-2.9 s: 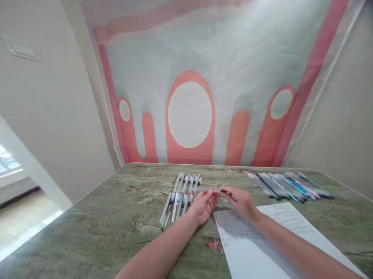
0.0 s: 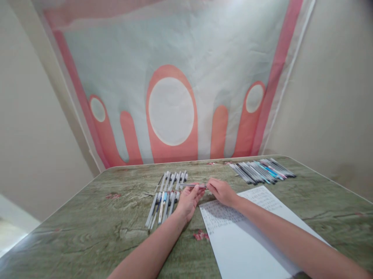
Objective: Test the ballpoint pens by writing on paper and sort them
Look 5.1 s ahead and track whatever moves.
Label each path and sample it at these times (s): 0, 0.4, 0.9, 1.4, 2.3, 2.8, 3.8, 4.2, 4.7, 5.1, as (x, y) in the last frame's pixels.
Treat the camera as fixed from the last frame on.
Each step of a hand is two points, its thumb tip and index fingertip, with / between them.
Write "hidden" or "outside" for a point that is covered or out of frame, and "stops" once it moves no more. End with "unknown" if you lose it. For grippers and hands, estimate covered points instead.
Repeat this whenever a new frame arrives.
clear ballpoint pen with black end: (195, 185) (195, 184) (202, 187) (241, 164) (301, 194) (302, 195) (302, 195) (304, 193) (231, 182) (232, 184)
white paper sheet with writing: (255, 234) (255, 234) (255, 234) (256, 231) (260, 228) (260, 228) (260, 228) (260, 228) (295, 227) (281, 218)
left hand: (199, 187)/(198, 186) (200, 186)/(199, 184) (205, 187)/(208, 189) (256, 276)/(243, 225) unknown
right hand: (209, 187)/(210, 191) (209, 185)/(210, 190) (208, 193)/(200, 182) (235, 161)/(235, 162) (289, 193)/(290, 198) (289, 194)/(290, 198) (290, 194)/(291, 198) (283, 190)/(284, 193) (225, 180)/(221, 183) (226, 182)/(224, 185)

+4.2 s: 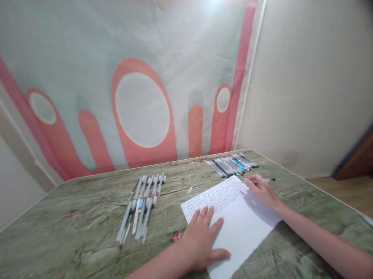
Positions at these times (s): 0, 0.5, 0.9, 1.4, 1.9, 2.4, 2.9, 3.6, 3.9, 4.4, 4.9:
clear ballpoint pen with black end: (261, 181) (205, 180) (206, 182) (207, 182) (206, 184) (203, 192) (200, 196) (199, 199) stops
clear pen cap: (189, 190) (189, 190) (189, 190) (189, 190) (190, 193) (182, 186) (182, 185) (187, 182) (185, 187) stops
white paper sheet with writing: (231, 221) (252, 213) (245, 213) stops
left hand: (231, 260)/(224, 220) (248, 248)/(238, 216) (181, 199)/(183, 198) (173, 199)/(173, 201) (190, 192)/(187, 193) (181, 186)/(182, 186) (179, 185)/(182, 186) (180, 186)/(179, 183) stops
right hand: (247, 181)/(248, 183) (200, 179)/(197, 182) (200, 181)/(199, 184) (200, 181)/(199, 184) (200, 184)/(198, 185) (197, 191)/(193, 186) (195, 196)/(190, 188) (195, 200)/(189, 190) (195, 203)/(186, 194) stops

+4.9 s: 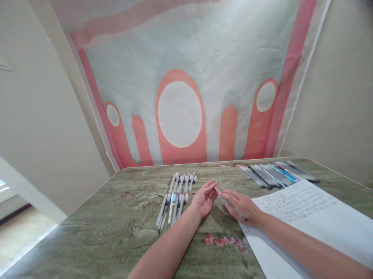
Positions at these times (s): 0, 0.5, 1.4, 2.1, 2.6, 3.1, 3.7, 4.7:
clear ballpoint pen with black end: (232, 205) (232, 205) (231, 205) (231, 205) (231, 205) (231, 204) (232, 204) (228, 198)

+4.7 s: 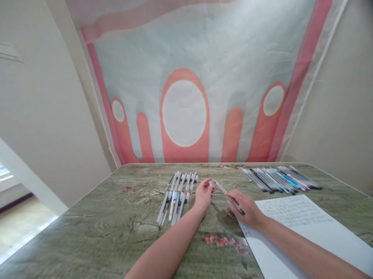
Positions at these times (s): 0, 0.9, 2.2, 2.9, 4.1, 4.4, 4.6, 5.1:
white paper sheet with writing: (303, 237) (303, 237) hidden (289, 235) stops
right hand: (232, 204)/(225, 196) (230, 206)/(224, 200) (244, 178)/(242, 173) (246, 173)/(254, 168) (203, 183)/(191, 178) (203, 186)/(194, 182) (206, 187)/(197, 185) (218, 191)/(211, 190)

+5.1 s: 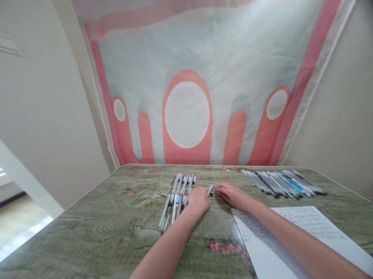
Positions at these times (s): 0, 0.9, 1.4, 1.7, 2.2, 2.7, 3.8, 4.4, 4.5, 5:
clear pen barrel: hidden (211, 189) (227, 175) (227, 176) (225, 178) (224, 179) (219, 181) stops
thin black ink refill: hidden (214, 180) (206, 172) (206, 176) (209, 178) hidden hidden hidden hidden hidden
small black pen tip: (213, 191) (213, 191) (213, 191) (213, 191) (213, 191) (213, 191) (210, 180) (211, 180) stops
left hand: (206, 201)/(204, 196) (210, 193)/(211, 194) (200, 177)/(203, 175) (198, 178)/(201, 179) (200, 180)/(202, 181) (216, 182)/(213, 170) (210, 183)/(209, 178) (209, 183)/(210, 179) (209, 183)/(210, 180) (211, 180)/(211, 178)
right hand: (222, 194)/(215, 193) (221, 191)/(217, 188) (235, 179)/(231, 176) (236, 178)/(231, 176) (233, 179)/(229, 177) (230, 181)/(227, 178) (227, 184)/(223, 182) stops

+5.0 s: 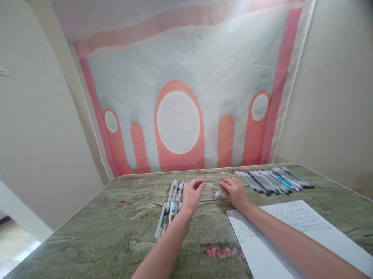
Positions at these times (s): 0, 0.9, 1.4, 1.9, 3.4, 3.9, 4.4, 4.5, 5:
white paper sheet with writing: (292, 240) (292, 240) (292, 240) (292, 240) (292, 240) (292, 240) (292, 240) (292, 240) (309, 250)
clear pen barrel: (214, 184) (211, 185) (212, 185) (212, 186) (211, 186) (211, 186) (211, 185) (213, 184) (233, 170)
left hand: (205, 185)/(205, 183) (200, 183)/(198, 182) (201, 183)/(198, 182) (200, 183)/(198, 182) (199, 182)/(197, 182) (199, 183)/(197, 182) (203, 182)/(200, 180) (204, 181)/(201, 178) (276, 270)/(267, 234)
right hand: (222, 187)/(218, 184) (220, 190)/(217, 187) (219, 190)/(219, 188) (218, 191)/(219, 191) (219, 191)/(219, 190) (219, 191)/(218, 190) (220, 190)/(218, 190) (220, 189)/(218, 189) (228, 179)/(227, 177)

